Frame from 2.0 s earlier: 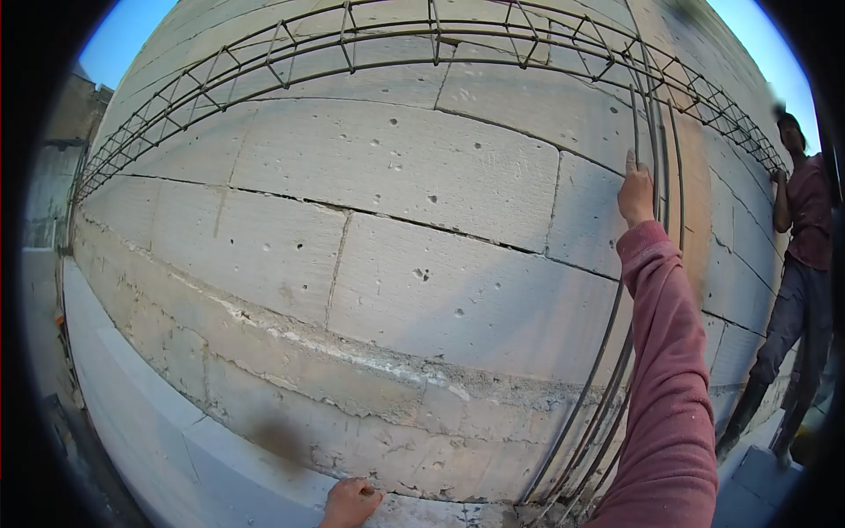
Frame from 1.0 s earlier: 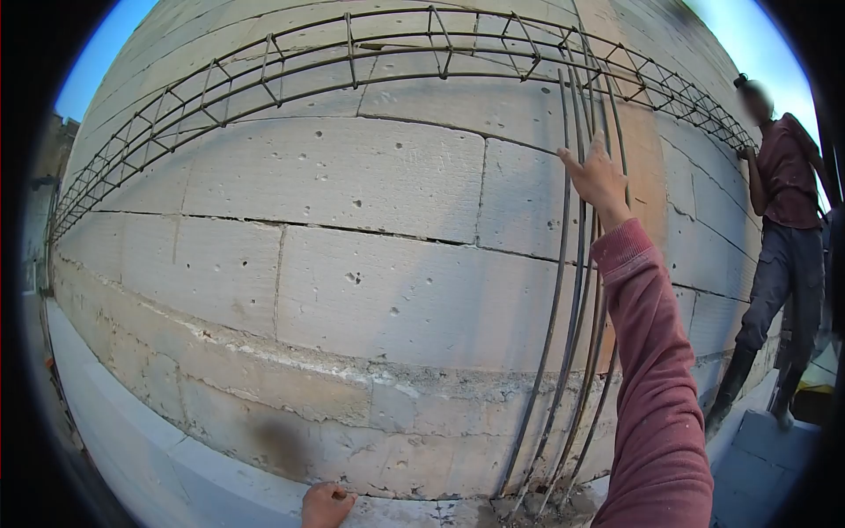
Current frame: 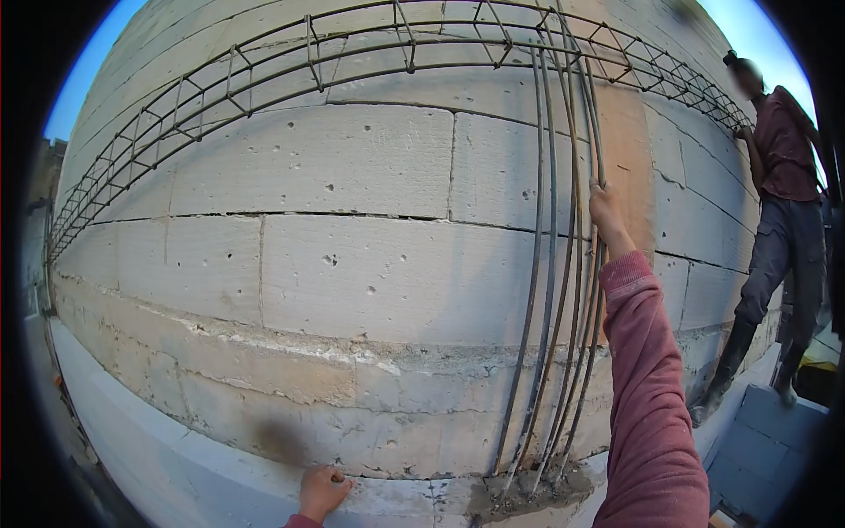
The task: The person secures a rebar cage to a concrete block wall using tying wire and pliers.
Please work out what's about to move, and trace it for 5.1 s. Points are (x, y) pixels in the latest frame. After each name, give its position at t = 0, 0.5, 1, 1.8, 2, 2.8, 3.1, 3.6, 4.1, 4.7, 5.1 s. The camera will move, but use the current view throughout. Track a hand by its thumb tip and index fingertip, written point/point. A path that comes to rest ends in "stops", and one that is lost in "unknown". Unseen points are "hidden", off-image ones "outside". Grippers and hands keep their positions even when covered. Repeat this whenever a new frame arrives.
long steel rebar cage: (383, 42) (383, 42) (383, 42) (386, 138) (380, 162) (485, 270) (532, 256) (579, 228) (593, 225) (585, 221) (551, 218)
left hand: (353, 484)/(338, 484) (353, 484)/(339, 483) (351, 484)/(339, 484) (355, 487)/(342, 484) (354, 488)/(341, 487) (289, 260)/(289, 228) (323, 236)/(314, 207) (346, 197)/(319, 166) (350, 183)/(320, 169) (345, 185)/(318, 184) (334, 184)/(311, 188)
right hand: (591, 178)/(590, 187) (591, 177)/(591, 185) (622, 197)/(622, 201) (408, 157)/(437, 130) (387, 187)/(428, 198) (386, 273)/(418, 276) (386, 296)/(418, 273) (558, 393)/(603, 375) (565, 414)/(581, 406) (553, 423)/(583, 401) (554, 421)/(583, 403)

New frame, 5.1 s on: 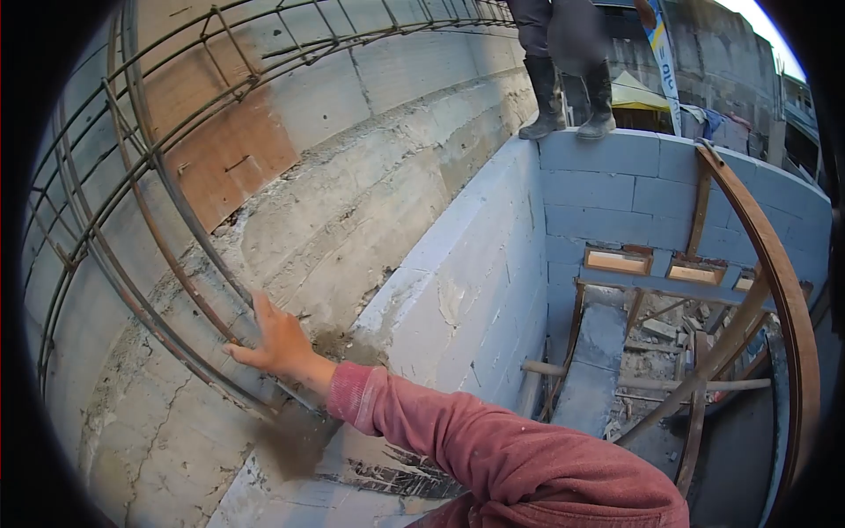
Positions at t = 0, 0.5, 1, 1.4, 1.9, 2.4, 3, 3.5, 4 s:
long steel rebar cage: (125, 132) (105, 154) (101, 163) hidden hidden hidden hidden hidden hidden
right hand: (231, 346)/(255, 293) (230, 345)/(248, 300) (229, 345)/(248, 300) (233, 340)/(243, 305) (241, 319)/(252, 292) (185, 435)/(176, 388) outside unknown

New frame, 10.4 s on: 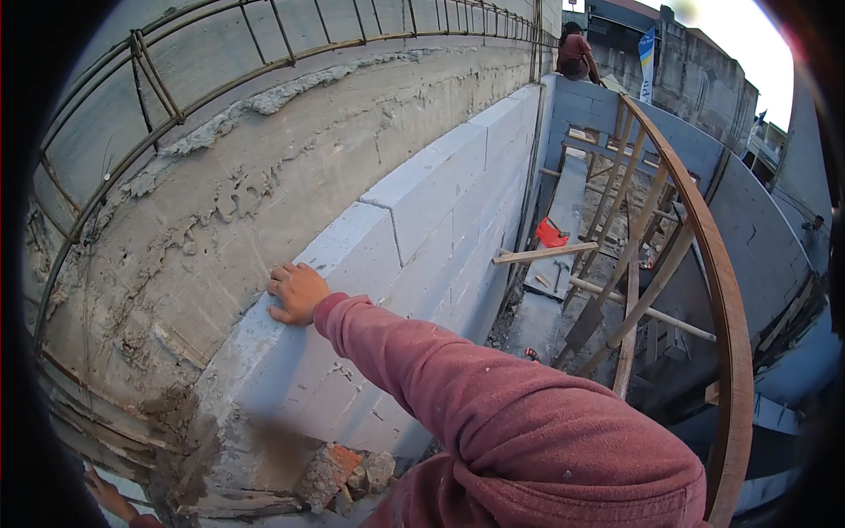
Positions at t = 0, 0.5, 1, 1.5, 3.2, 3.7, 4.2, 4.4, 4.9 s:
long steel rebar cage: (271, 33) (271, 33) (271, 33) (271, 33) (271, 33) (271, 33) (271, 33) (72, 142) (83, 141)

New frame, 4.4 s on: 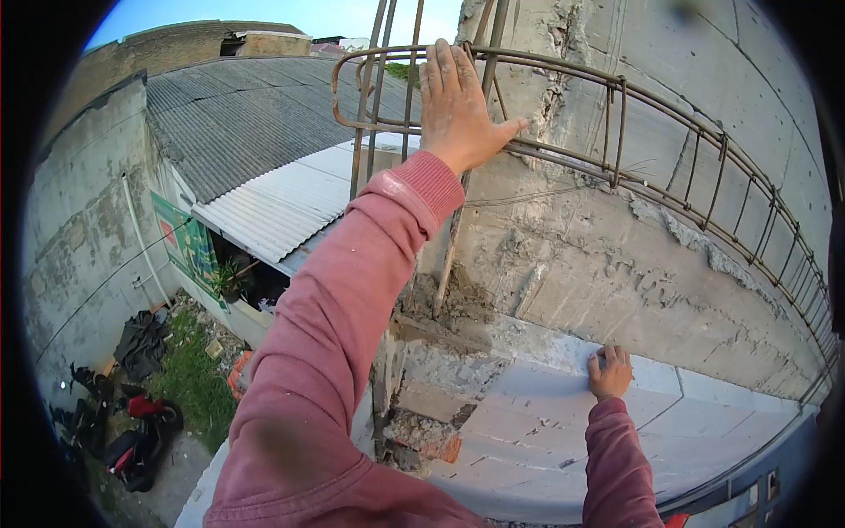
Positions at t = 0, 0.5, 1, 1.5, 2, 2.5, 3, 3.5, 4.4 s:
long steel rebar cage: (693, 169) (688, 168) (678, 160) (682, 166) (683, 162) (684, 160) (750, 223) stops
left hand: (505, 113)/(456, 47) (491, 110)/(460, 47) (459, 77)/(449, 38) (464, 48)/(456, 41) (461, 51)/(456, 41) (462, 49)/(459, 42) (433, 46)/(426, 35) (442, 51)/(422, 39) (452, 46)/(429, 40)

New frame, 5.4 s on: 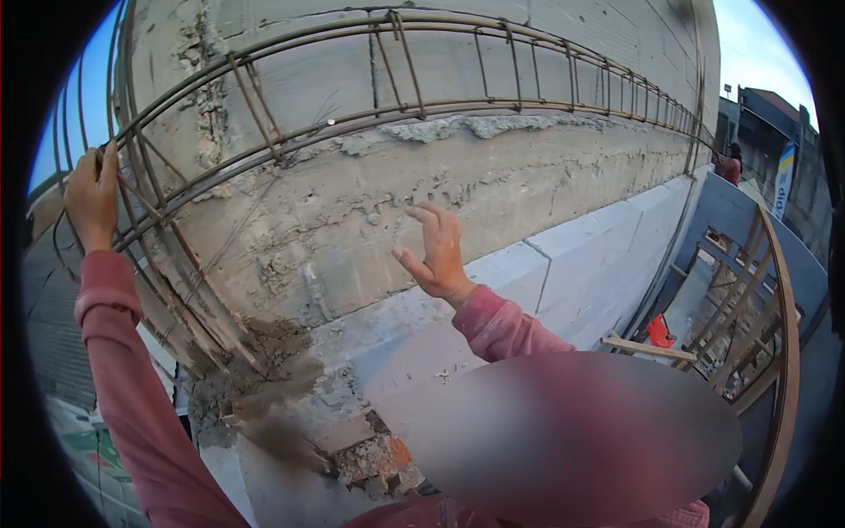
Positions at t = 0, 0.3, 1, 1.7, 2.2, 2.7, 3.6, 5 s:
long steel rebar cage: (482, 66) (308, 83) (277, 109) (255, 113) (250, 115) (254, 112) (248, 122) (259, 115)
left hand: (112, 147)/(101, 161) (116, 149)/(102, 161) (94, 157)/(100, 180) (49, 219)/(48, 214) (55, 253)/(81, 227) (76, 250)/(85, 237) (76, 259)/(64, 249) (80, 162)/(85, 207)
right hand: (397, 250)/(414, 211) (379, 5)/(396, 5) (389, 21)/(403, 10) (394, 22)/(414, 5) (381, 26)/(405, 21) (374, 34)/(398, 28) (395, 35)/(418, 18) (397, 36)/(416, 19)

